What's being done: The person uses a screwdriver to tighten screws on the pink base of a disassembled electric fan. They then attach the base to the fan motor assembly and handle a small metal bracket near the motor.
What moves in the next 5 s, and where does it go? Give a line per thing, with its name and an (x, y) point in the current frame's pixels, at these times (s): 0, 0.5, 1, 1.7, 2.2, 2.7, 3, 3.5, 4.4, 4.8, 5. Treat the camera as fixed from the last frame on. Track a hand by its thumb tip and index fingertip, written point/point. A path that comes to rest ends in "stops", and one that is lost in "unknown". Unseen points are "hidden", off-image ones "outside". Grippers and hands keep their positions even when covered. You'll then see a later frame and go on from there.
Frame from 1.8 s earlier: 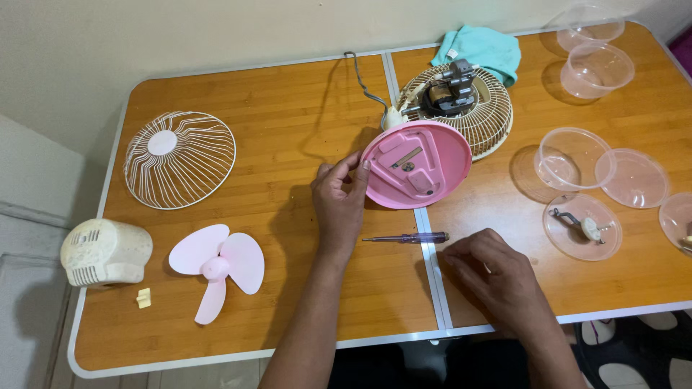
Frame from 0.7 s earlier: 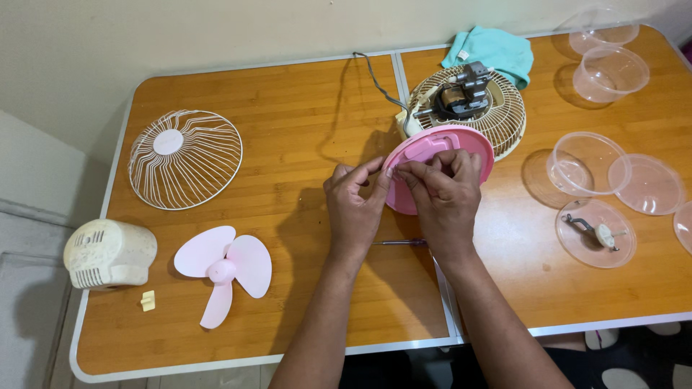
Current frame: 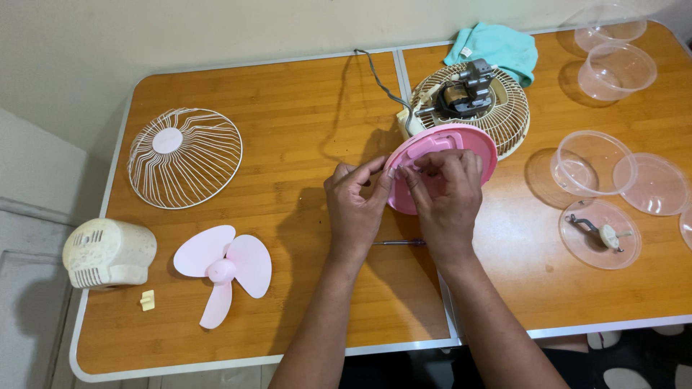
clear purple-handled screwdriver: (414, 242) (414, 242) (414, 242) (414, 242) (424, 241) (425, 238) (431, 238) (440, 218) (430, 214) stops
right hand: (402, 169)/(419, 164) (403, 169)/(414, 167) (402, 171)/(413, 164) (407, 178)/(415, 166) (448, 247)/(447, 227) (452, 256)/(451, 234) (455, 262)/(460, 247) (457, 256)/(472, 246) (442, 252)/(457, 245) stops

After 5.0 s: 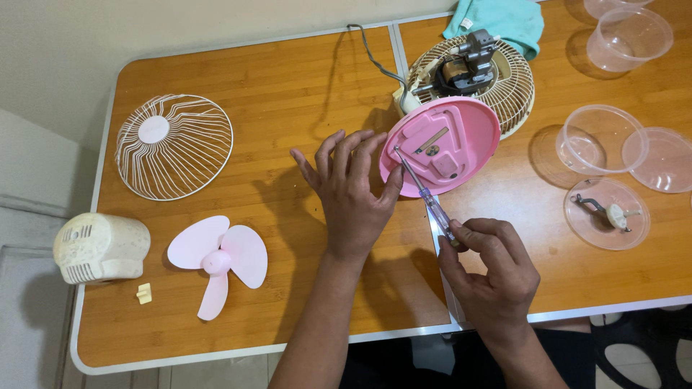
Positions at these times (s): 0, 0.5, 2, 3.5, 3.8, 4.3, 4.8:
left hand: (401, 163)/(382, 140) (402, 164)/(381, 141) (399, 158)/(378, 140) (397, 159)/(378, 139) (397, 159)/(378, 140) (403, 167)/(383, 136) (403, 172)/(395, 164)
right hand: (442, 237)/(456, 227) (445, 237)/(456, 227) (444, 238)/(455, 227) (437, 238)/(450, 226) (434, 238)/(447, 224) (420, 238)/(440, 228) (407, 245)/(439, 234)

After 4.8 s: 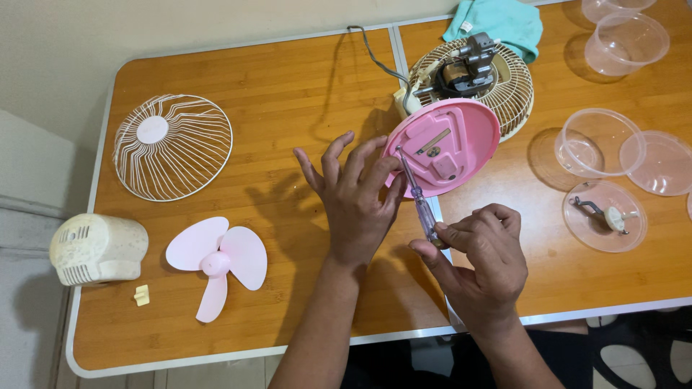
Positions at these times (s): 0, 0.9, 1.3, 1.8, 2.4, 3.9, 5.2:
left hand: (404, 173)/(396, 165) (401, 175)/(401, 162) (399, 174)/(404, 161) (404, 177)/(413, 158) (405, 174)/(416, 156) (406, 178)/(408, 161) (405, 179)/(411, 160)
right hand: (408, 246)/(441, 235) (416, 239)/(440, 232) (421, 243)/(431, 230) (422, 241)/(435, 229) (417, 240)/(429, 229) (418, 233)/(441, 224) (418, 232)/(440, 224)

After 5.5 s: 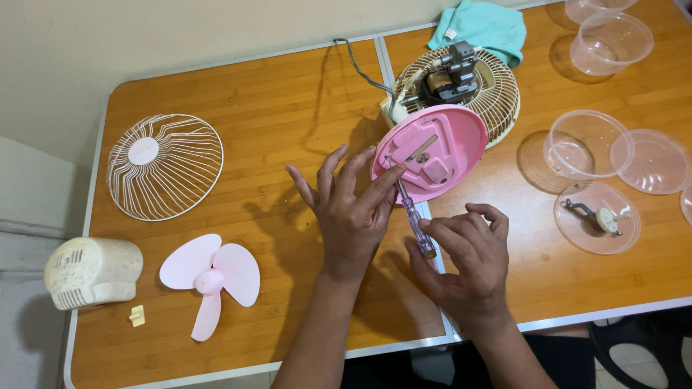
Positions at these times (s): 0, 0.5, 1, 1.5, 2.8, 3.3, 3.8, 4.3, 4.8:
right hand: (409, 242)/(426, 224) (406, 243)/(428, 223) (411, 235)/(433, 229) (408, 238)/(423, 227) (413, 237)/(423, 222) (412, 233)/(423, 222) (410, 232)/(425, 227) (409, 228)/(428, 228) (413, 224)/(435, 231)

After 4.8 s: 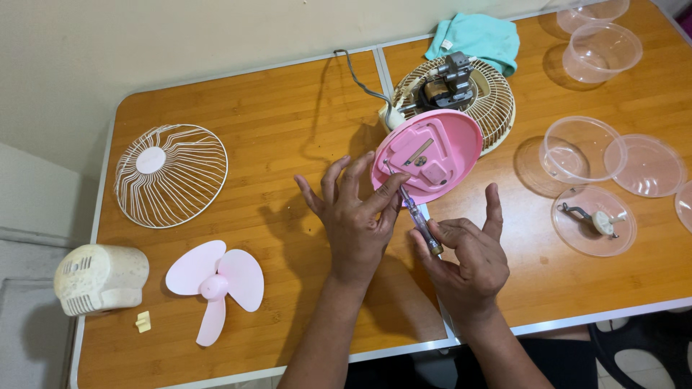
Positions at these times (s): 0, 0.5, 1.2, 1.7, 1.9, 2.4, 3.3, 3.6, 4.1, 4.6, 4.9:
partly disassembled fan with pink base: (430, 145) (431, 145) (440, 147) (436, 147) (429, 148) (413, 147) (394, 155) stops
clear purple-handled screwdriver: (413, 209) (414, 209) (462, 216) (589, 195) (623, 195) (674, 183) (669, 178) (662, 174) (656, 174) (673, 169) (686, 169)
small metal screw: hidden hidden hidden hidden hidden (589, 173) (589, 173) (589, 173) (594, 176) (604, 168) (605, 167)
left hand: (401, 197)/(406, 177) (401, 196)/(408, 177) (384, 192)/(396, 161) (391, 194)/(399, 167) (381, 195)/(388, 172) (371, 197)/(378, 178) (582, 214)/(593, 173) (590, 208)/(591, 168) (589, 209)/(592, 171) (587, 203)/(591, 164) (592, 198)/(594, 156)
right hand: (414, 229)/(435, 235) (414, 230)/(433, 234) (471, 234)/(489, 228) (607, 209)/(631, 212) (638, 211)/(662, 214) (691, 199)/outside (680, 191)/outside (676, 192)/(686, 175) (666, 189)/(673, 175) (687, 185)/outside outside

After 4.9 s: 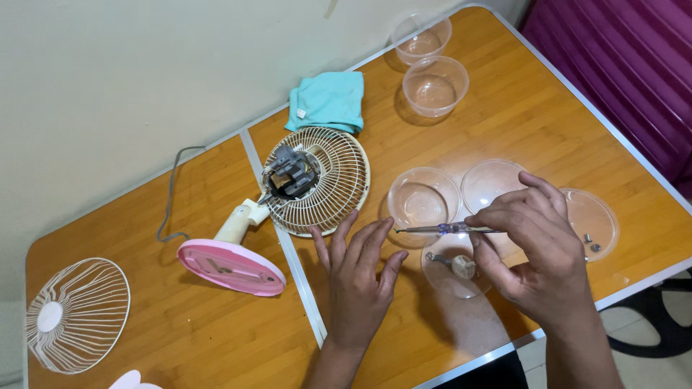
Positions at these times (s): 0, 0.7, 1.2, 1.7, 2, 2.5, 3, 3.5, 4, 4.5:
partly disassembled fan with pink base: (237, 255) (237, 255) (237, 255) (237, 255) (237, 255) (237, 255) (220, 239) (236, 237) (254, 236) (245, 239)
clear purple-handled screwdriver: (448, 228) (385, 298) (348, 331) (319, 341) (299, 351) (244, 359) (232, 302) (244, 287) (287, 298) (284, 305)
small metal screw: (397, 230) (342, 296) (311, 326) (290, 336) (274, 342) (221, 330) (207, 282) (217, 281) (254, 300) (252, 300)
left hand: (404, 256)/(387, 220) (339, 303)/(333, 291) (313, 332)/(303, 319) (290, 345)/(282, 336) (271, 351)/(262, 341) (217, 341)/(201, 330) (188, 295)/(184, 286) (200, 296)/(197, 286) (234, 316)/(227, 307) (239, 315)/(231, 305)
right hand: (469, 238)/(473, 225) (413, 299)/(409, 289) (376, 330)/(372, 323) (350, 341)/(341, 333) (326, 349)/(314, 345) (273, 368)/(262, 367) (253, 314)/(252, 299) (266, 296)/(265, 280) (307, 298)/(306, 286) (306, 313)/(302, 297)

